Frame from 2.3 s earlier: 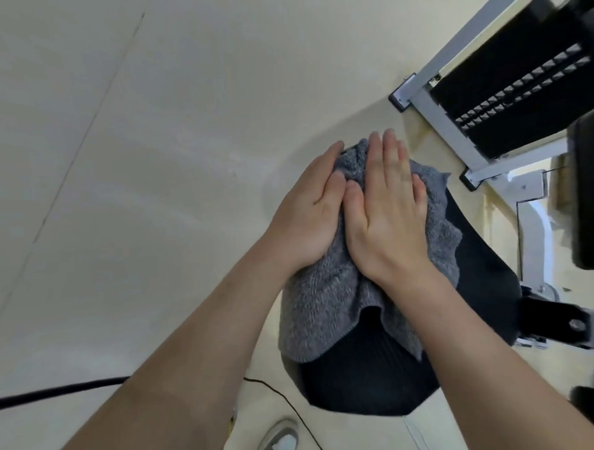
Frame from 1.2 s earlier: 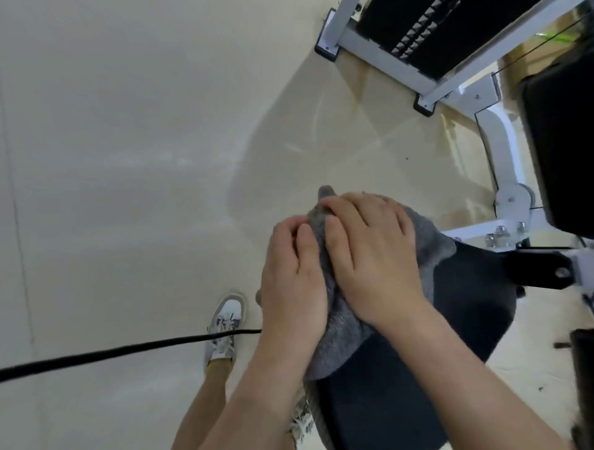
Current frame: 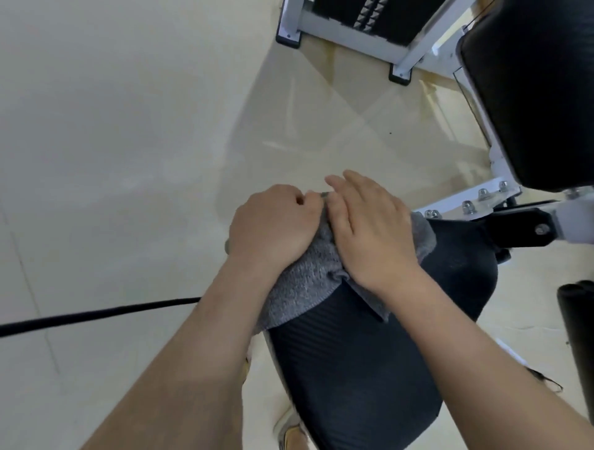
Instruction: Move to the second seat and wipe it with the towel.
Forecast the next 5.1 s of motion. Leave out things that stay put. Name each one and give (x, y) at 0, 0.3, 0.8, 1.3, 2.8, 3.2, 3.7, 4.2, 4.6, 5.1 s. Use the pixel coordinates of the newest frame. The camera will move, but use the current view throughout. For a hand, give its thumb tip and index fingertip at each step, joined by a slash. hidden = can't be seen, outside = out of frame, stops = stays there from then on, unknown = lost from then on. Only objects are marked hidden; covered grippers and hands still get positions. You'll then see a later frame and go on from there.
gray towel: (323, 255) (318, 268) (316, 244) (369, 234) (344, 258) (353, 251) (363, 228) (332, 247) (309, 290) (312, 244)
left hand: (311, 188)/(305, 212) (298, 194)/(303, 230) (305, 183)/(302, 206) (453, 226)/(437, 212) (340, 234)/(319, 201) (358, 217)/(333, 197) (355, 185)/(349, 197) (313, 192)/(304, 221) (256, 291)/(251, 256) (300, 188)/(310, 192)
right hand: (335, 196)/(326, 184) (306, 226)/(300, 192) (325, 185)/(312, 199) (461, 232)/(463, 203) (353, 262)/(380, 223) (361, 247)/(394, 210) (392, 185)/(390, 221) (334, 190)/(332, 173) (259, 277)/(281, 224) (319, 194)/(305, 189)

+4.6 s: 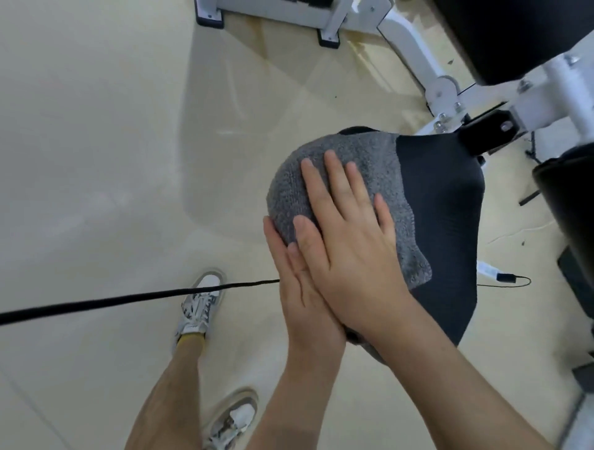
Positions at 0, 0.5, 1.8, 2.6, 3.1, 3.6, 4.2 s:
gray towel: (348, 218) (325, 187) (425, 154) (446, 211) (424, 291) (415, 296) (399, 305)
left hand: (293, 240)/(273, 212) (300, 133)/(306, 141) (482, 172)/(482, 160) (476, 231)/(492, 209) (459, 382)/(424, 360) (473, 365)/(433, 338) (458, 367)/(430, 344)
right hand: (302, 214)/(304, 159) (325, 130)/(303, 136) (481, 171)/(467, 163) (482, 222)/(450, 219) (442, 362)/(438, 352) (444, 374)/(438, 358) (444, 377)/(420, 357)

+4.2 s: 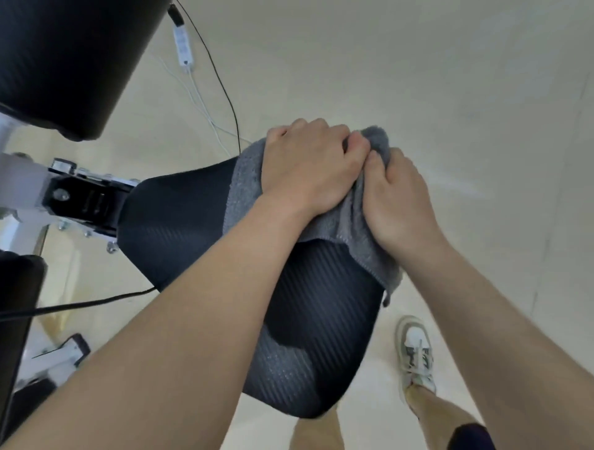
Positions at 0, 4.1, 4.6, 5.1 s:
gray towel: (329, 209) (177, 244) (251, 271) (344, 306)
right hand: (374, 147)/(362, 162) (149, 264)/(142, 234) unknown

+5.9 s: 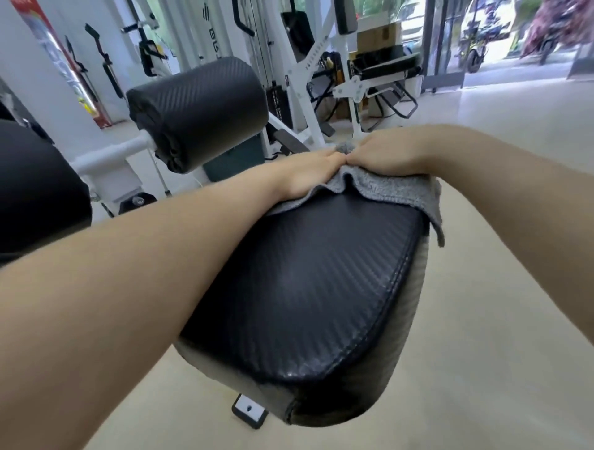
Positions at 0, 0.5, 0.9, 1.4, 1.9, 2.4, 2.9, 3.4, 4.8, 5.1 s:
gray towel: (357, 181) (350, 182) (295, 203) (245, 223) (194, 229) (206, 216) (198, 222) (193, 223) (259, 257) (317, 251)
left hand: (351, 157)/(349, 169) (341, 146)/(340, 155) (270, 172)/(254, 197) (219, 189)/(212, 208) (157, 198)/(162, 217) (179, 199)/(186, 208) (168, 216)/(176, 211) (170, 213)/(176, 201) (316, 333)/(349, 273) (404, 235)/(448, 227)
right hand: (347, 155)/(347, 163) (332, 163)/(337, 172) (292, 158)/(313, 172) (233, 186)/(250, 208) (165, 205)/(187, 216) (182, 196)/(205, 210) (178, 200)/(199, 212) (176, 205)/(199, 215) (300, 328)/(374, 246) (395, 269)/(384, 266)

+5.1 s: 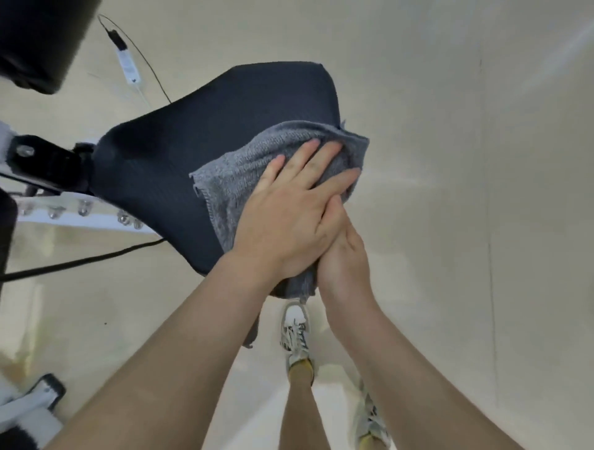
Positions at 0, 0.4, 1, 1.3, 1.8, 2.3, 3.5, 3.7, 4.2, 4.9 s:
gray towel: (278, 195) (296, 146) (292, 128) (289, 115) (291, 119) (295, 122) (242, 250) (238, 227) (260, 237) (250, 142)
left hand: (336, 191)/(356, 162) (352, 150)/(365, 142) (344, 93)/(340, 111) (307, 50)/(284, 87) (329, 59)/(327, 84) (329, 72)/(310, 49) (216, 270)/(215, 220) (160, 235)/(179, 211) (252, 266)/(241, 188) (255, 142)/(234, 93)
right hand: (329, 201)/(319, 187) (334, 162)/(314, 165) (353, 113)/(333, 115) (334, 63)/(318, 87) (327, 111)/(333, 133) (317, 66)/(311, 78) (237, 285)/(243, 235) (187, 285)/(186, 215) (244, 241)/(238, 177) (261, 81)/(260, 37)

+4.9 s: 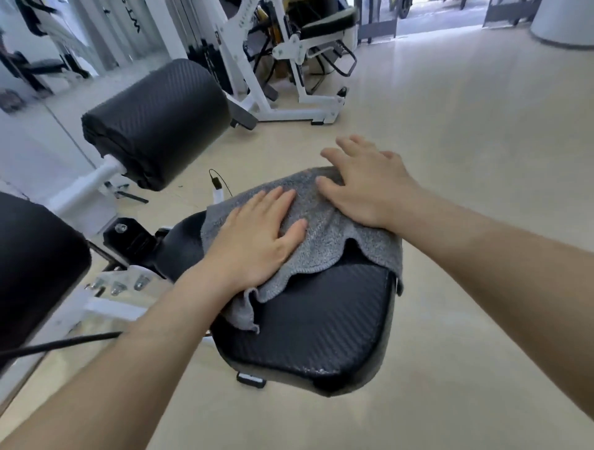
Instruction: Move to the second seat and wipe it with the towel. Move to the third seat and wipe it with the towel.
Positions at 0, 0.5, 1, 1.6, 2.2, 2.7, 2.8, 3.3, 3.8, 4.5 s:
gray towel: (302, 227) (305, 205) (289, 132) (280, 188) (277, 209) (306, 165) (325, 152) (353, 139) hidden outside
left hand: (306, 221)/(293, 188) (283, 280)/(291, 272) (189, 135)/(209, 124) (178, 285)/(241, 279) (203, 226)/(178, 207) (246, 190)/(242, 186) (261, 180)/(255, 172) (254, 156)/(247, 158) unknown
right hand: (317, 175)/(319, 149) (356, 293)/(346, 264) (364, 83)/(352, 96) (402, 168)/(399, 174) (328, 162)/(358, 190) (363, 130)/(361, 127) (391, 111)/(385, 108) (391, 81)/(372, 79) outside outside

